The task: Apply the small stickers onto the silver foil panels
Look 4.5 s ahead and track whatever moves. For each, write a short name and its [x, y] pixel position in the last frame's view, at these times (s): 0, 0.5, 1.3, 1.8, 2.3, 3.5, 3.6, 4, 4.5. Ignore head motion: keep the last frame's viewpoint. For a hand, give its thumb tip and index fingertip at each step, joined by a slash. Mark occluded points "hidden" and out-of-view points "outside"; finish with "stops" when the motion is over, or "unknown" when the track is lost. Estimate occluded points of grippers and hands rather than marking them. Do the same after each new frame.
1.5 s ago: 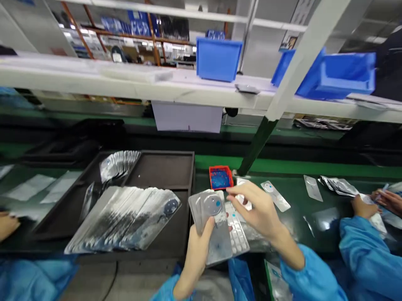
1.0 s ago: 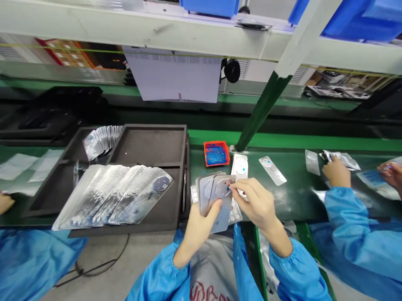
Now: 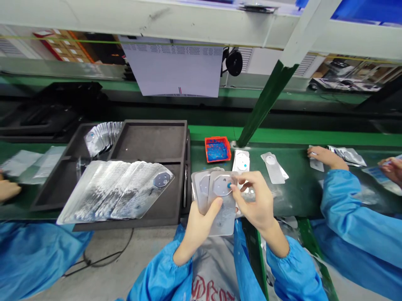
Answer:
silver foil panel: [222, 204] [218, 196] [210, 194] [213, 200] [239, 141] [258, 4] stops
silver foil panel: [203, 192] [203, 189] [191, 187] [192, 190] [199, 194] [218, 198] [217, 199] [221, 202] [222, 200]
left hand: [223, 196]/[218, 196] [216, 187]/[214, 186] [209, 189]/[208, 188] [211, 195]/[212, 192] [191, 184]/[204, 177] [218, 193]/[219, 199] [218, 194]/[219, 201] [221, 195]/[219, 201] [223, 197]/[221, 197]
right hand: [233, 185]/[234, 183] [220, 175]/[219, 180] [222, 178]/[214, 176] [224, 183]/[220, 186] [247, 124]/[244, 125] [230, 179]/[220, 181] [230, 180]/[219, 183] [232, 182]/[224, 184] [229, 179]/[232, 172]

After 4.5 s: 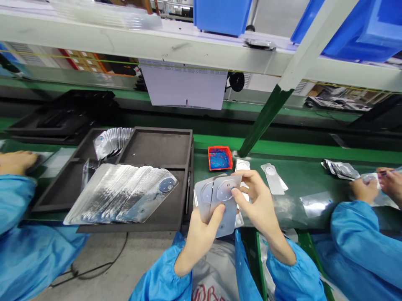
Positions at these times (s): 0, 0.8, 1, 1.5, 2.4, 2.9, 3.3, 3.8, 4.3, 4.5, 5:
silver foil panel: [224, 207] [224, 207] [218, 203] [221, 203] [274, 34] [259, 44] stops
silver foil panel: [202, 199] [202, 203] [196, 197] [201, 200] [210, 206] [217, 203] [225, 206] [217, 204] [222, 208] stops
left hand: [226, 203]/[223, 203] [223, 203]/[220, 200] [221, 199]/[219, 199] [221, 203]/[222, 204] [209, 194]/[220, 190] [220, 194]/[223, 194] [224, 203]/[232, 208] [220, 201]/[221, 201] [226, 204]/[223, 213] [228, 203]/[227, 209] [230, 203]/[229, 209]
right hand: [232, 186]/[235, 179] [229, 187]/[229, 191] [233, 187]/[236, 179] [237, 189]/[233, 194] [285, 8]/[293, 1] [216, 185]/[211, 178] [226, 186]/[224, 191] [229, 188]/[229, 179] [231, 193]/[225, 194] [232, 195]/[226, 196] [235, 190]/[228, 194]

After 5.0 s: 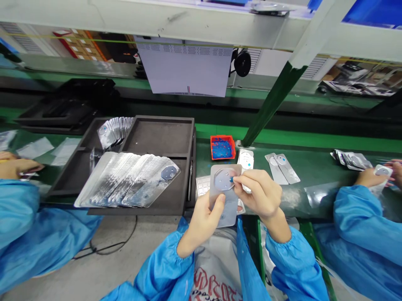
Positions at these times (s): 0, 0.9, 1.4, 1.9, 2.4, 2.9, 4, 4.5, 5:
silver foil panel: [224, 196] [225, 204] [224, 203] [226, 204] [225, 203] [220, 191] [228, 193] [232, 204] [205, 211]
left hand: [231, 190]/[231, 197] [229, 190]/[226, 184] [230, 190]/[223, 185] [235, 189]/[223, 183] [235, 183]/[222, 174] [229, 181]/[212, 175] [228, 188]/[224, 177] [231, 183]/[222, 173] [203, 194]/[197, 182]
right hand: [237, 178]/[230, 181] [240, 182]/[233, 185] [240, 184]/[232, 187] [238, 185]/[230, 187] [244, 184]/[232, 183] [232, 187]/[228, 188] [239, 189]/[238, 195] [298, 218]/[301, 226] [293, 240]/[293, 238]

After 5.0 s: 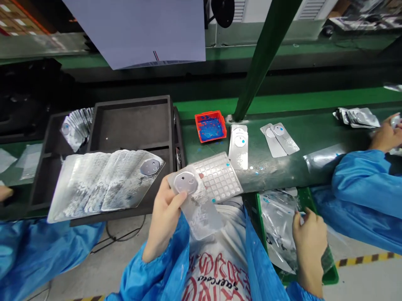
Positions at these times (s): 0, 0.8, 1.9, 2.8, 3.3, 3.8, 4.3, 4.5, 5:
silver foil panel: [196, 202] [198, 207] [212, 191] [214, 191] [210, 196] [161, 187] [150, 170] [143, 177] [143, 177]
silver foil panel: [239, 147] [239, 147] [239, 147] [239, 147] [239, 147] [239, 147] [239, 147] [240, 145] [261, 156]
left hand: [190, 185]/[183, 171] [193, 191]/[187, 179] [213, 185]/[206, 169] [214, 185]/[206, 172] [211, 174]/[200, 171] [153, 172]/[145, 163] [150, 162]/[148, 148] [152, 169]/[148, 153] [212, 183]/[215, 170]
right hand: [293, 210]/[293, 206] [233, 180]/[232, 183] [218, 179]/[217, 182] [216, 178]/[225, 180] [216, 190]/[218, 186] [209, 186]/[203, 178] [244, 156]/[249, 151] [235, 153]/[244, 149] [255, 155]/[251, 155]

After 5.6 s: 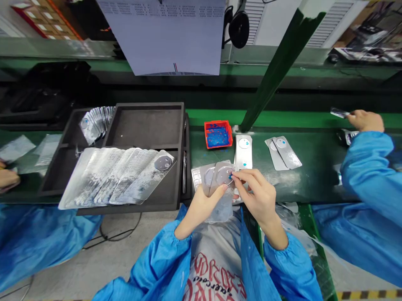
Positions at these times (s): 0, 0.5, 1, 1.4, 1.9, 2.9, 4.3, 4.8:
silver foil panel: [222, 191] [221, 194] [202, 193] [181, 194] [182, 195] [204, 182] [182, 179] [158, 172]
silver foil panel: [207, 181] [206, 182] [191, 180] [162, 192] [160, 189] [188, 184] [152, 192] [110, 203]
left hand: [231, 183]/[229, 180] [228, 186]/[226, 187] [206, 184]/[208, 185] [182, 186]/[184, 187] [182, 187]/[183, 188] [205, 182]/[206, 181] [163, 182]/[160, 181] [123, 188]/[122, 183]
right hand: [236, 177]/[229, 175] [234, 180]/[227, 183] [231, 135]/[230, 134] [228, 156]/[222, 153] [229, 198]/[226, 198] [215, 170]/[219, 172] [187, 162]/[198, 167] [169, 165]/[171, 154]

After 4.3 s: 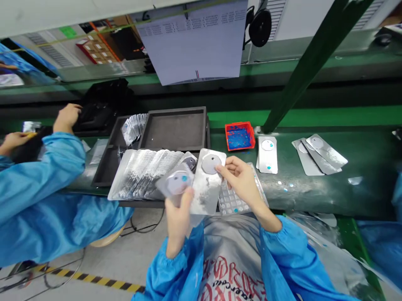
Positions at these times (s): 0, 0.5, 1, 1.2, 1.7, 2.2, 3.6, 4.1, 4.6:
silver foil panel: [207, 181] [183, 173] [180, 176] stops
silver foil panel: [180, 192] [148, 200] [199, 196] [204, 197] [207, 197] [207, 198] [214, 196] [219, 195] [219, 193]
left hand: [190, 183]/[186, 183] [158, 187]/[156, 182] [200, 182]/[199, 183] [207, 185]/[207, 189] [210, 189]/[212, 191] [209, 183]/[210, 186] [217, 184]/[218, 188] [221, 188]/[223, 192] [221, 189]/[224, 189]
right hand: [213, 164]/[221, 170] [192, 167]/[194, 156] [207, 177]/[201, 174] [214, 177]/[207, 177] [218, 179]/[210, 183] [225, 168]/[225, 172] [236, 194]/[233, 195] [231, 184]/[233, 184] [225, 181]/[229, 186]

